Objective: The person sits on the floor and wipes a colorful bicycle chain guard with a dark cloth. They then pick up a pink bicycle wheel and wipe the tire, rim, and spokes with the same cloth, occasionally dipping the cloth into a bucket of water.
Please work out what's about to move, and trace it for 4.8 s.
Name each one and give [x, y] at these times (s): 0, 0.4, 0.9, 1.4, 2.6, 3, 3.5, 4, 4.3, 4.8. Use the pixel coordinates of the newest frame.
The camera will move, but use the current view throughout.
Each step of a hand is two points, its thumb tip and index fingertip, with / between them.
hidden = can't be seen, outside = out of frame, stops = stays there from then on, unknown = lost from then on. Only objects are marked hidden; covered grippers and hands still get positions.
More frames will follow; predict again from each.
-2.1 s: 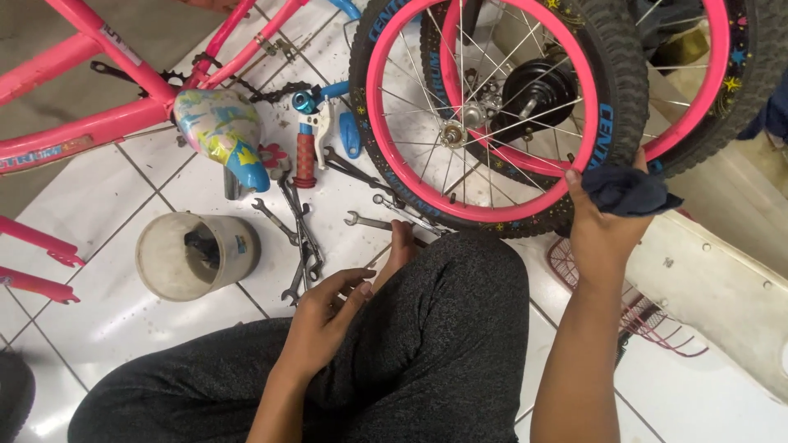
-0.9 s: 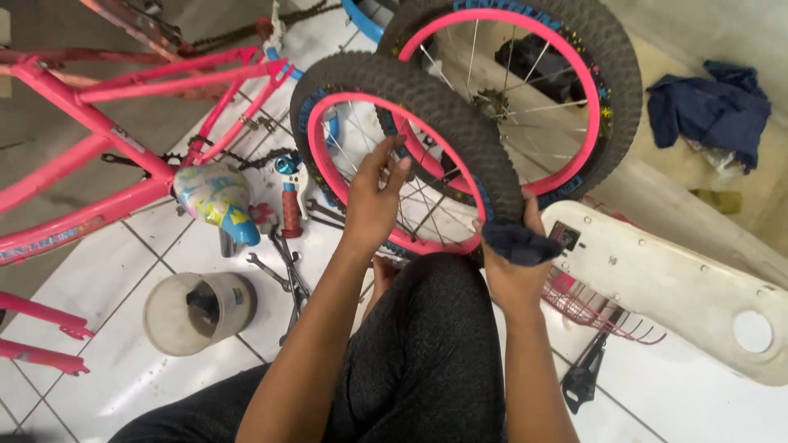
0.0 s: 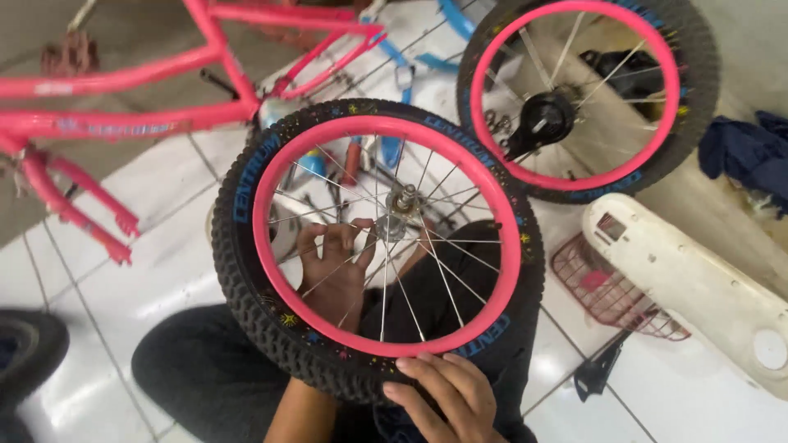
pink bicycle wheel with silver hub: [382, 246] [350, 282] [344, 304] [343, 286] [347, 281] [346, 276] [349, 279] [354, 286] [342, 276] [354, 272]
dark navy cloth: [396, 422] [350, 388] [302, 353] [299, 337] [263, 181] [264, 168] [271, 180] [231, 131] [230, 120] [244, 111]
left hand: [306, 281]/[321, 233] [253, 313]/[272, 323] [247, 339]/[279, 363] [256, 415]/[285, 401] [289, 231]/[272, 216] [291, 230]/[278, 220] [289, 228]/[278, 221] [288, 236]/[278, 229] [286, 238]/[274, 229] [294, 236]/[277, 229]
right hand: [394, 387]/[390, 384] [355, 427]/[342, 424] [365, 379]/[332, 318] [362, 379]/[326, 318] [322, 219]/[321, 187] [325, 200]/[323, 181] [334, 208]/[318, 179] [294, 167]/[287, 127] [288, 132]/[273, 97] [298, 150]/[282, 105]

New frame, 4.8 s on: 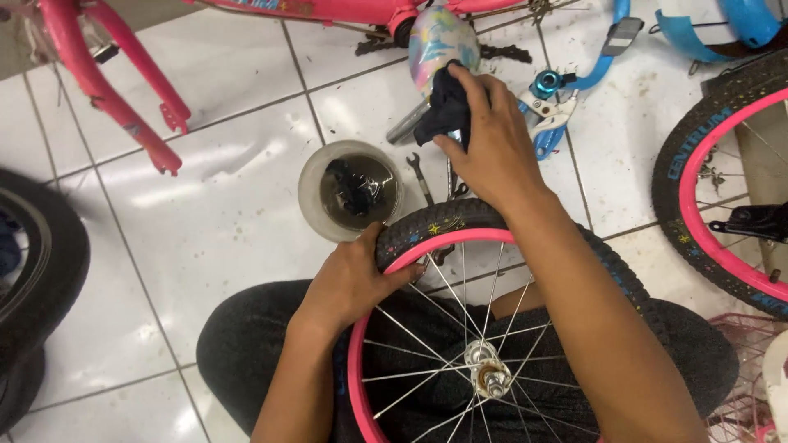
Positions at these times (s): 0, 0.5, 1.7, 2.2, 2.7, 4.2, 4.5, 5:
dark navy cloth: [445, 108] [448, 73] stops
small black wet rag: [350, 186] [342, 182] [339, 177] [344, 184] [341, 185] [330, 170] [333, 173] [338, 177]
right hand: [443, 140]/[454, 68] [353, 178]/[342, 158] [352, 188]/[348, 157] [350, 190]/[342, 170] [342, 180]/[348, 177] [313, 184]/[337, 173] [318, 163]/[345, 183] [337, 188]/[331, 188]

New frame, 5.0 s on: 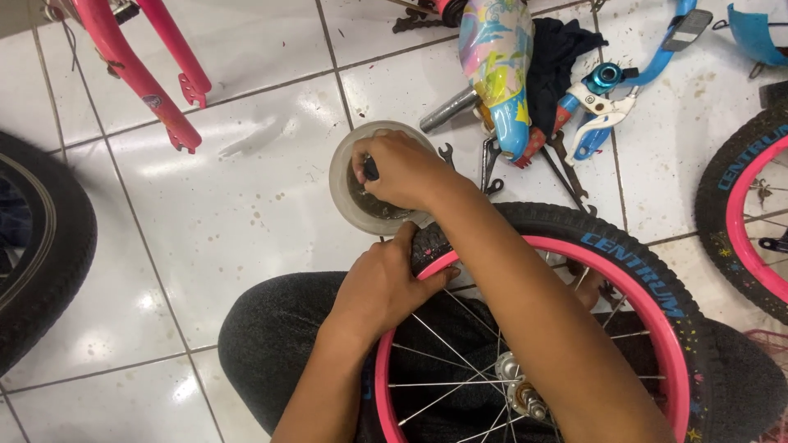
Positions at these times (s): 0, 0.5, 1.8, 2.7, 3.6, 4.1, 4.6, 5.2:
pink bicycle wheel with silver hub: [529, 372] [528, 371] [529, 377] [531, 382] [531, 382] [531, 382] [531, 382] [541, 397]
small black wet rag: [369, 167] [372, 176] hidden [370, 161] [350, 151] [341, 148] [343, 148] [393, 123]
translucent plastic bucket: [382, 177] [382, 177] [382, 177] [379, 176] [354, 148] [350, 154] [339, 152] [318, 149]
left hand: [450, 277]/[415, 243] [448, 277]/[415, 245] [454, 272]/[416, 249] [334, 174]/[327, 162] [307, 164]/[309, 162] [303, 170]/[304, 161] [295, 161]/[296, 161] [425, 353]/[377, 268]
right hand: [371, 181]/[365, 180] [378, 208]/[368, 182] [351, 143]/[372, 181] [355, 168]/[364, 153] [338, 150]/[344, 148] [354, 148]/[334, 126] [329, 149]/[319, 108] [381, 152]/[362, 81]

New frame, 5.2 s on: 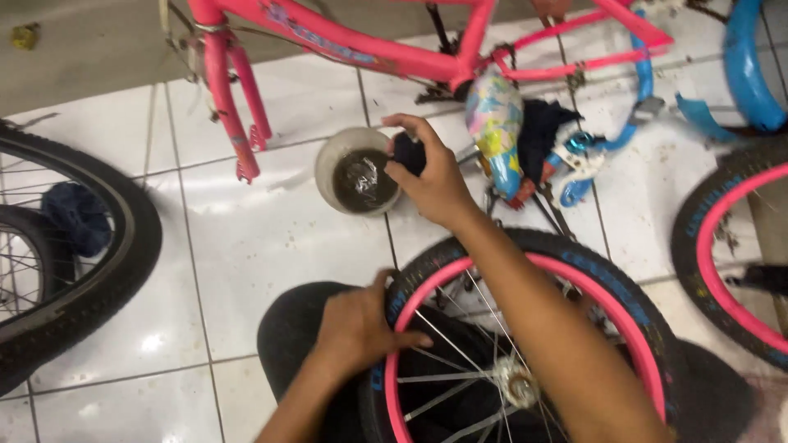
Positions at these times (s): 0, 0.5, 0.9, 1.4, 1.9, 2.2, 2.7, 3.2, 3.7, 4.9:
pink bicycle wheel with silver hub: [520, 372] [527, 388] [533, 405] [517, 389] [512, 395] [512, 408] [521, 401] [534, 399] [544, 398] [543, 404]
small black wet rag: [408, 153] [536, 254] [566, 270] [518, 250] [506, 239] [434, 294] [467, 269] [531, 251] [552, 253] [556, 259]
left hand: [424, 346]/[386, 274] [417, 290]/[412, 228] [410, 299]/[407, 233] [411, 293]/[393, 229] [382, 263]/[401, 230] [387, 268]/[403, 235] [387, 267]/[402, 231] [398, 262]/[403, 229] [407, 265]/[406, 232] [446, 298]/[404, 237]
right hand: [397, 174]/[388, 123] [509, 273]/[518, 208] [524, 273]/[557, 236] [494, 259]/[529, 207] [479, 254]/[477, 227] [418, 312]/[409, 280] [444, 277]/[449, 252] [505, 254]/[519, 228] [528, 256]/[541, 232] [541, 269]/[548, 247]

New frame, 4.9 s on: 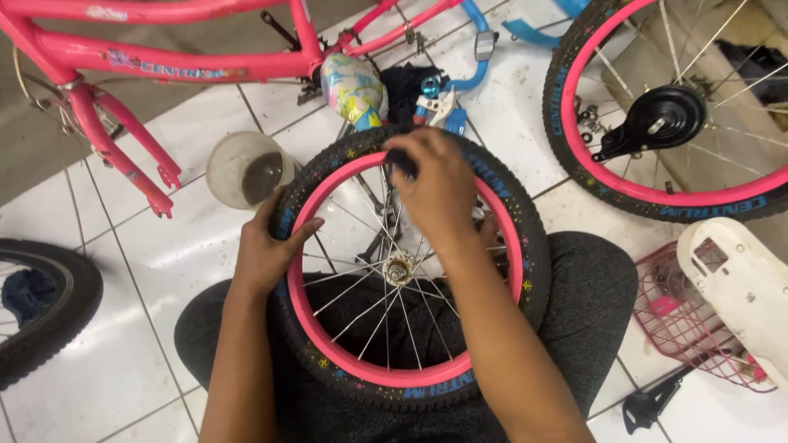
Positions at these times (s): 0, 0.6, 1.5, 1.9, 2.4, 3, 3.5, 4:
pink bicycle wheel with silver hub: [404, 267] [405, 277] [391, 269] [389, 257] [389, 243] [395, 243] [392, 241] [385, 237]
small black wet rag: [401, 161] [394, 176] [477, 226] [456, 180] [494, 225] [472, 325] [426, 354] [382, 356]
left hand: [325, 222]/[286, 190] [323, 229]/[285, 199] [313, 218]/[279, 190] [309, 214]/[272, 184] [311, 204]/[274, 174] [304, 204]/[272, 172] [301, 203]/[277, 174] [296, 198]/[276, 191]
right hand: [397, 175]/[388, 151] [394, 188]/[385, 176] [470, 235]/[460, 212] [443, 187]/[443, 167] [476, 228]/[482, 205] [458, 327]/[464, 303] [425, 361]/[419, 334] [381, 377]/[363, 349]

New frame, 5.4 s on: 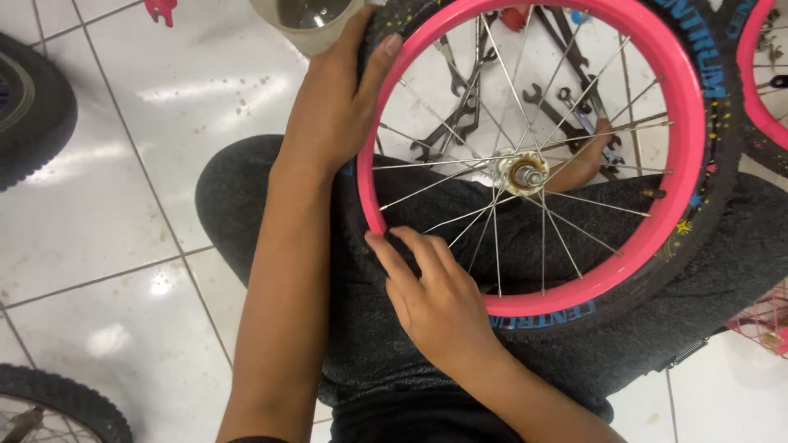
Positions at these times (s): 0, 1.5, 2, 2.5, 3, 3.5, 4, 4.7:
pink bicycle wheel with silver hub: [529, 158] [533, 168] stops
small black wet rag: [396, 251] [375, 229] [372, 225] [369, 213] [370, 180] [375, 150] [459, 18] [389, 109]
left hand: [394, 45]/[375, 10] [317, 10]/[375, 46] [324, 15]/[373, 54] [316, 14]/[376, 50] [313, 15]/[374, 50] [309, 12]/[369, 49] [317, 13]/[374, 49] [279, 21]/[374, 34]
right hand: [394, 278]/[372, 234] [393, 259]/[346, 235] [389, 253]/[344, 222] [377, 235]/[341, 198] [373, 210]/[336, 170] [374, 186]/[339, 130] [434, 67]/outside [374, 156]/[350, 98]

